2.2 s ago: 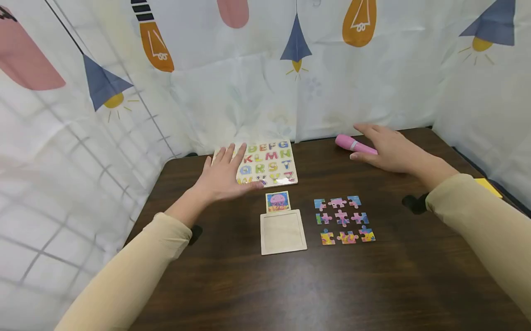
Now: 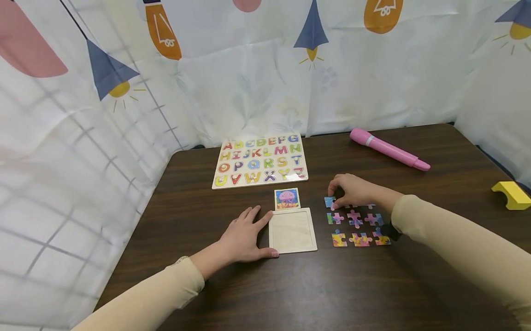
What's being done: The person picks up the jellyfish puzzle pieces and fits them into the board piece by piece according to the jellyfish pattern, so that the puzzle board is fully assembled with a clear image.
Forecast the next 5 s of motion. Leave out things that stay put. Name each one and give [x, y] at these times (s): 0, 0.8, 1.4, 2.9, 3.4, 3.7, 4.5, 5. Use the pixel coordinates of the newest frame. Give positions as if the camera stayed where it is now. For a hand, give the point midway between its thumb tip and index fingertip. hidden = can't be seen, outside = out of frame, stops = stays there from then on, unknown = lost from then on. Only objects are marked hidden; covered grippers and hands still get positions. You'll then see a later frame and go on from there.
light blue corner jigsaw piece with pink patch: [329, 201] [322, 198] [303, 209] [276, 221] stops
right hand: [325, 203] [314, 194] [297, 206] [273, 226] [275, 227] [277, 228] [277, 226] [319, 191]

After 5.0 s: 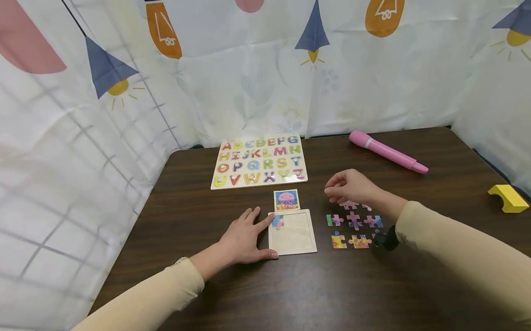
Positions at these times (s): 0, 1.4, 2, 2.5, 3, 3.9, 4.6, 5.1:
pink jigsaw piece with jellyfish head: [349, 204] [344, 201] [320, 198] [297, 215] [288, 219] stops
right hand: [319, 193] [340, 201] [315, 199] [293, 215] [286, 219] stops

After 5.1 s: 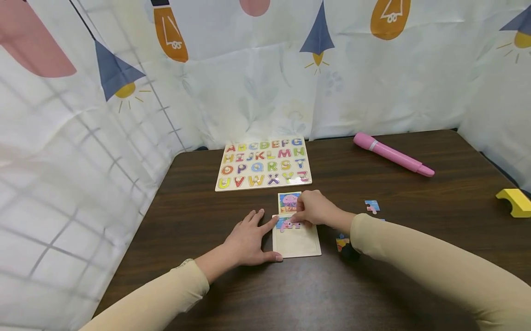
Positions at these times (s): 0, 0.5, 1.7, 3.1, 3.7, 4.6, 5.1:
right hand: [288, 222] [293, 236] [292, 237] [294, 238] [321, 207] [365, 206] [364, 204]

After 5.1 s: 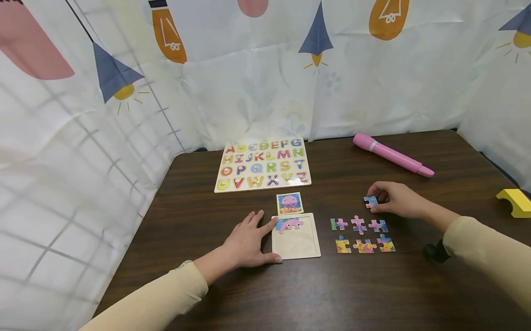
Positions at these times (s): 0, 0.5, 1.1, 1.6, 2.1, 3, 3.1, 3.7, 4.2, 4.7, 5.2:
blue corner jigsaw piece with pink edge: [371, 201] [366, 198] [335, 203] [313, 216] [305, 222] stops
right hand: [363, 205] [359, 200] [329, 204] [307, 218] [299, 225] [298, 224] [299, 223] [298, 223] [301, 221] [323, 214] [331, 225]

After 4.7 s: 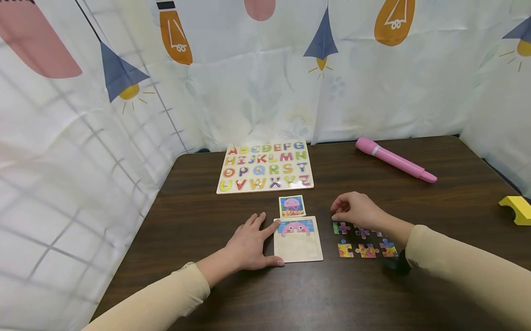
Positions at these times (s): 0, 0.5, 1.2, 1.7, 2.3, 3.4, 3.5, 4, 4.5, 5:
green and pink jigsaw piece: [340, 228] [340, 227] [338, 225] [319, 219] [297, 230] [284, 236] stops
right hand: [325, 217] [334, 228] [333, 225] [314, 219] [292, 231] [282, 240] [282, 240] [281, 239] [282, 239] [297, 226]

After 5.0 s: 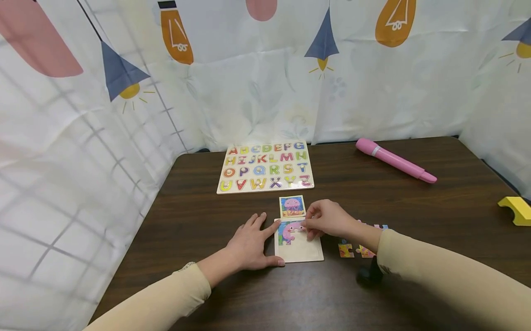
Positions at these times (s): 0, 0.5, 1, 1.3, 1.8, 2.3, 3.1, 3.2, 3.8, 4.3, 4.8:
pink and purple center jigsaw piece: [361, 228] [361, 228] [361, 227] [360, 226] [356, 219] [342, 216] [301, 235] [298, 235] stops
right hand: [297, 227] [337, 215] [354, 228] [352, 229] [348, 220] [334, 218] [295, 234] [293, 235] [291, 238] stops

